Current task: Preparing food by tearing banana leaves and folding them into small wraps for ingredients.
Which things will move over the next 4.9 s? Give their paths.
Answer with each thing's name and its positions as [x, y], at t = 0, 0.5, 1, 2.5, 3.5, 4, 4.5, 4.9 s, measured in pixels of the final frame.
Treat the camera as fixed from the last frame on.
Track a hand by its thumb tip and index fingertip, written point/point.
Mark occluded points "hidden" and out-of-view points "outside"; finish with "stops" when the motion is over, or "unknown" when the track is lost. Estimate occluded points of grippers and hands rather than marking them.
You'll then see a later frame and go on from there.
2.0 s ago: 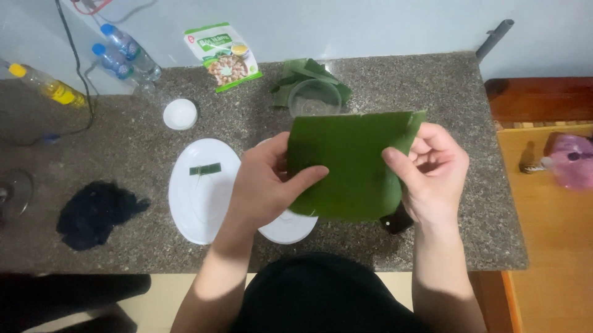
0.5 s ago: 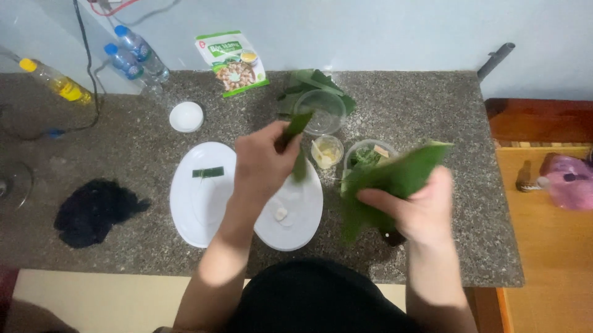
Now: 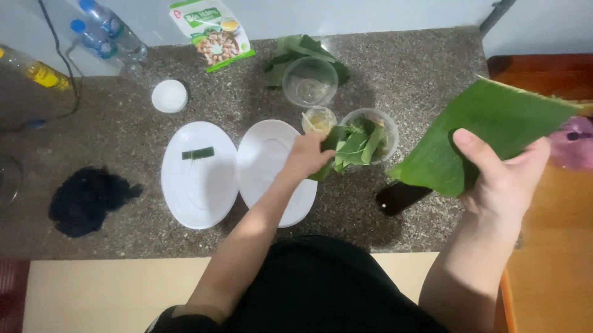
large banana leaf piece: [477, 134] [492, 143] [405, 124] [321, 130] [321, 133] [306, 134] [301, 142] [299, 146]
banana leaf strip: [327, 153] [356, 145] stops
banana leaf strip: hidden hidden hidden [259, 132] [222, 135] [250, 144] [278, 133] [281, 138]
left hand: [334, 151]/[325, 149] [362, 127]/[354, 116] [378, 137]/[383, 123] [265, 130]/[267, 123] [232, 136]/[230, 125] [269, 135]/[270, 132] [295, 145]/[282, 155] [288, 149]/[283, 153]
right hand: [459, 130]/[491, 113] [474, 142]/[501, 121] [381, 128]/[397, 104] [308, 133]/[314, 116] [311, 130]/[316, 119] [297, 135]/[301, 125] [291, 143]/[295, 133] [289, 149]/[295, 133]

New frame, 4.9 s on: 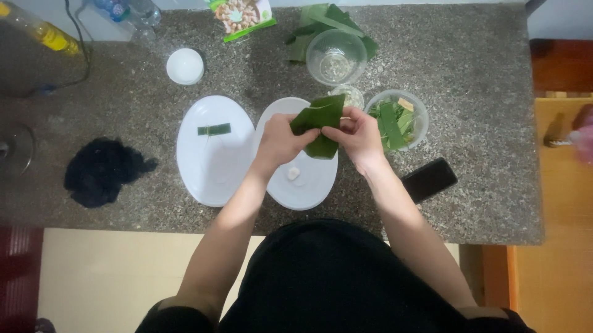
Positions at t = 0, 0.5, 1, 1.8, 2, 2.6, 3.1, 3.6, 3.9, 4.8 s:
large banana leaf piece: [325, 128] [390, 120] [405, 123] [403, 122] [392, 125] [392, 125] hidden hidden hidden hidden
banana leaf strip: [308, 118] [285, 114] [383, 125] [383, 124] [380, 135] [380, 135] hidden hidden hidden hidden
left hand: [316, 130]/[309, 135] [293, 113]/[286, 112] [389, 121]/[372, 115] [387, 110]/[367, 108] [377, 127]/[363, 122] [257, 199]/[276, 194] [123, 249]/[142, 236] [5, 288]/[37, 274] outside outside
right hand: [318, 131]/[325, 114] [396, 105]/[404, 84] [406, 121]/[415, 111] [417, 115]/[421, 106] [398, 117]/[397, 109] [257, 193]/[246, 183] [86, 270]/[98, 257] outside/[9, 291] outside outside

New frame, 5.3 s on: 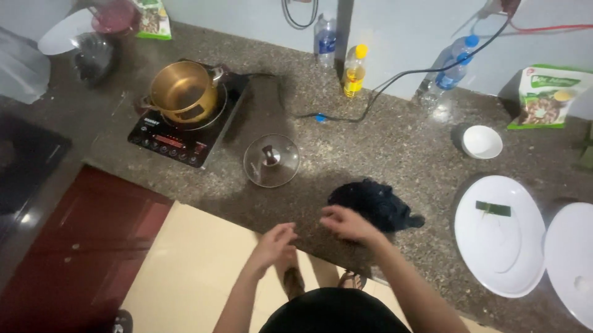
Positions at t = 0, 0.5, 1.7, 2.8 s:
water bottle with blue cap: [454, 63] [454, 63] [484, 90] [228, 189]
left hand: [294, 229]/[295, 225] [320, 211]/[323, 211] [330, 205]/[331, 204] [259, 201]/[225, 178]
right hand: [322, 218]/[324, 210] [460, 95]/[463, 90] [496, 73]/[506, 66] [203, 192]/[192, 178]

